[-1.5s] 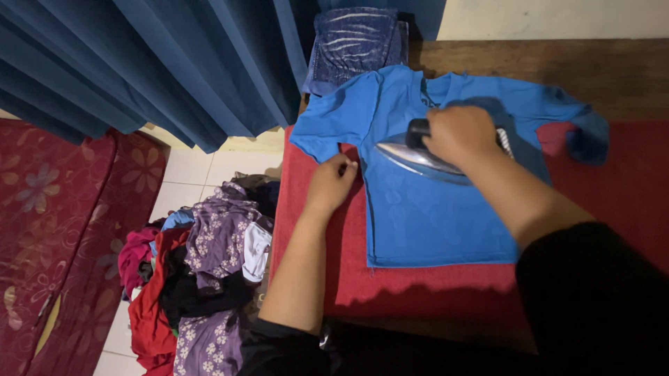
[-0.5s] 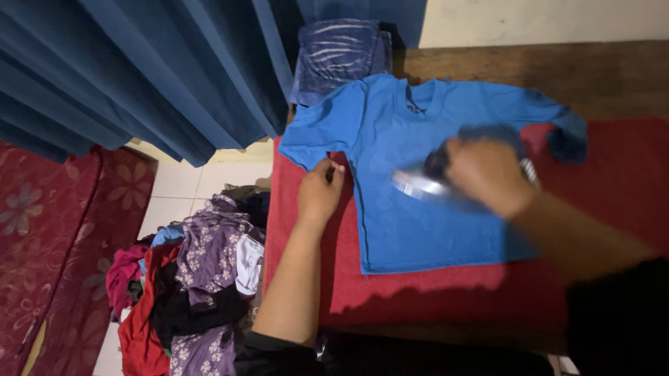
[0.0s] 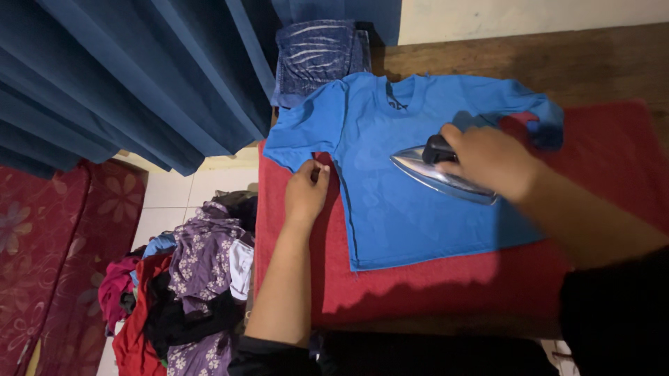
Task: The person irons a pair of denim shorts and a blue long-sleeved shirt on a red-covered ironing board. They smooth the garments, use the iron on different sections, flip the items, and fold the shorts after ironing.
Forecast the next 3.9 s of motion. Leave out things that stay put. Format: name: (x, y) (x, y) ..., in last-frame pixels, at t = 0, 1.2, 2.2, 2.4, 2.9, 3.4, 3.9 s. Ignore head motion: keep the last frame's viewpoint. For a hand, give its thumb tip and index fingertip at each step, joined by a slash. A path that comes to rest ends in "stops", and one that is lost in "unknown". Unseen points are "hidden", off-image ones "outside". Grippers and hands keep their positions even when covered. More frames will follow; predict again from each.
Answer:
clothes iron: (444, 170) (472, 157) (420, 178) (432, 166) (537, 181) outside outside
left hand: (326, 166)/(321, 168) (376, 191)/(365, 158) (293, 168)/(299, 157) (294, 166)/(300, 156) (415, 187)/(419, 159) (479, 213)/(483, 171) (471, 251)/(488, 207)
right hand: (443, 166)/(449, 137) (475, 148)/(484, 136) (417, 163)/(418, 157) (429, 155)/(431, 146) (549, 168)/(557, 159) outside outside

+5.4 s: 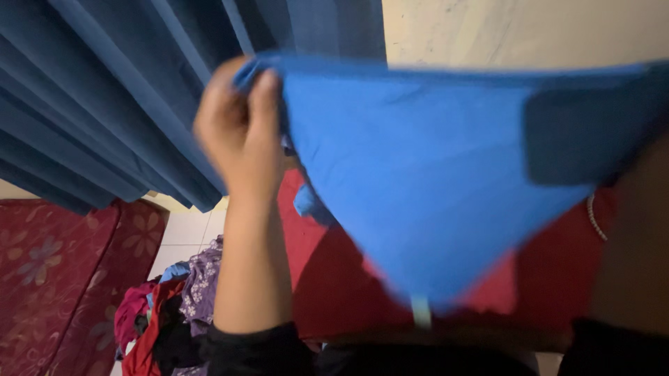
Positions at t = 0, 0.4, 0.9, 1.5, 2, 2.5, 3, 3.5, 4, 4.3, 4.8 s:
blue long-sleeved shirt: (429, 167) (419, 200) (414, 213) (424, 252) (421, 243) (414, 249) stops
clothes iron: (589, 156) (589, 156) (589, 156) (589, 156) (589, 156) (589, 156) (596, 141) (417, 233) (434, 176) (417, 229) (392, 243)
left hand: (273, 86)/(274, 82) (336, 133)/(329, 126) (322, 226)/(326, 219) (326, 227)/(311, 226) (340, 167)/(329, 167) (437, 220)/(439, 189) (424, 236)/(432, 231) (335, 184)/(328, 185) stops
right hand: (650, 87)/(645, 81) (500, 138)/(507, 132) (524, 222)/(525, 216) (529, 223)/(537, 211) (470, 154)/(481, 151) (499, 148)/(511, 138) (619, 151)/(659, 148) (419, 232)/(426, 217) (439, 173)/(449, 165) (434, 234)/(441, 222) (419, 254)/(419, 239)

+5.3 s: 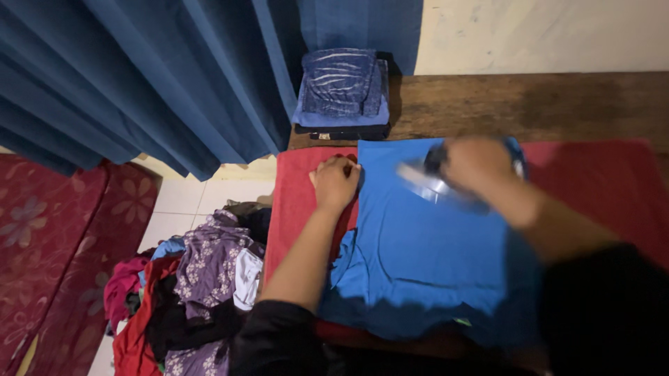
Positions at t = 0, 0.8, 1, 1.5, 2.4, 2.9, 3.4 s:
clothes iron: (450, 178) (427, 170) (422, 199) (445, 200) (454, 218) (488, 212) (491, 247)
left hand: (359, 165)/(352, 166) (360, 151)/(354, 150) (360, 149)/(354, 147) (360, 188)/(347, 185) (324, 252)/(309, 235) (452, 345)/(448, 323) (491, 348)/(490, 343)
right hand: (448, 165)/(453, 159) (416, 157)/(425, 150) (418, 187)/(421, 177) (432, 186)/(439, 176) (447, 208)/(448, 194) (479, 196)/(485, 186) (482, 239)/(490, 222)

